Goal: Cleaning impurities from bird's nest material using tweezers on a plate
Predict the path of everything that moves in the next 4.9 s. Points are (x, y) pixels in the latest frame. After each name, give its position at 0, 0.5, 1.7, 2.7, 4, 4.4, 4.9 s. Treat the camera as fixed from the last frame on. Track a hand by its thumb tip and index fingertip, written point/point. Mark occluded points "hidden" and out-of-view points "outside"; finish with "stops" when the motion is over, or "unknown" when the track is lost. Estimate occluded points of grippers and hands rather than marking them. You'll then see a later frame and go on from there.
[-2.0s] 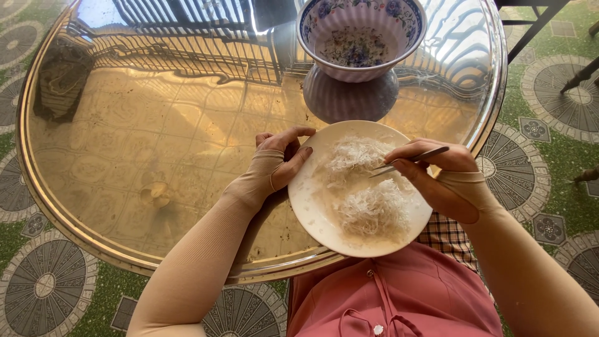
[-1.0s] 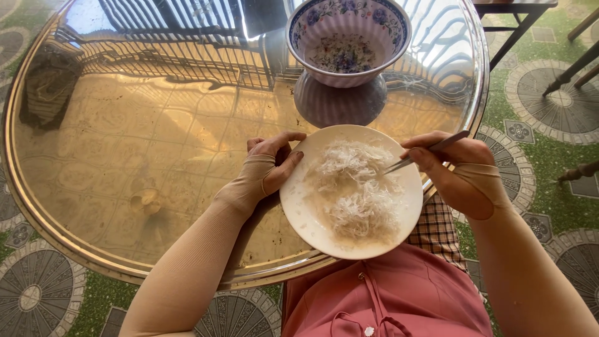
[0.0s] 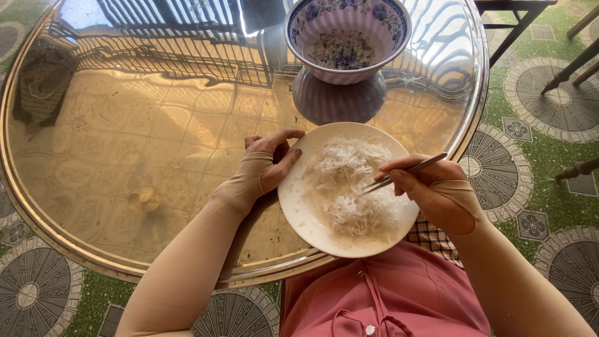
metal tweezers: (403, 173) (404, 169) (457, 181) (445, 202) (524, 174) (442, 199) (510, 172)
right hand: (389, 173)/(383, 170) (391, 167)/(384, 164) (455, 180)/(441, 173) (443, 201)/(431, 198) (536, 162)/(512, 174) (446, 194)/(434, 195) (500, 169)/(484, 167)

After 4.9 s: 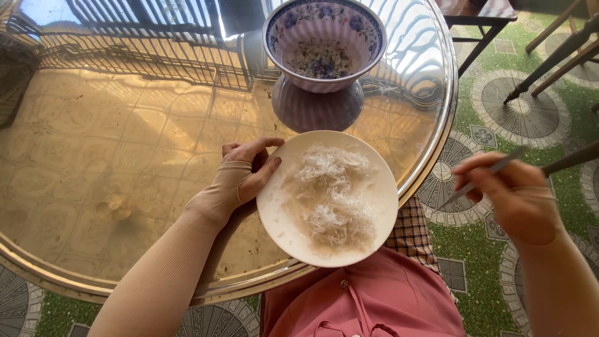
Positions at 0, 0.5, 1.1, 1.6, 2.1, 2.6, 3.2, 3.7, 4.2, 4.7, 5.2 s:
metal tweezers: (482, 178) (412, 206) (456, 208) (410, 71) (359, 63) (388, 38) (404, 172) (397, 183) (402, 185) (404, 173) (413, 186)
right hand: (473, 175)/(458, 173) (406, 209)/(378, 195) (445, 206)/(423, 195) (403, 75)/(380, 62) (331, 56)/(349, 58) (357, 23)/(336, 35) (393, 174)/(381, 166) (390, 182)/(380, 178) (395, 181)/(385, 177) (402, 170)/(390, 167) (405, 184)/(396, 181)

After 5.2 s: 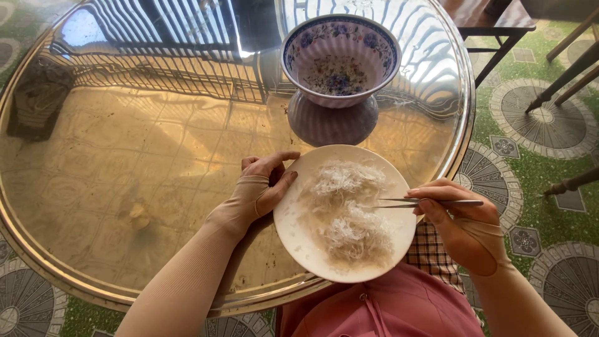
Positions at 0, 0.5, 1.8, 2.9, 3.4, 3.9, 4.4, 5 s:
metal tweezers: (430, 202) (400, 229) (416, 193) (407, 201) (415, 214) (417, 198) (420, 197) (390, 212)
right hand: (421, 200)/(412, 196) (390, 233)/(375, 226) (416, 191)/(407, 184) (398, 204)/(387, 197) (403, 216)/(391, 209) (408, 198)/(398, 191) (413, 195)/(404, 191) (385, 208)/(365, 200)

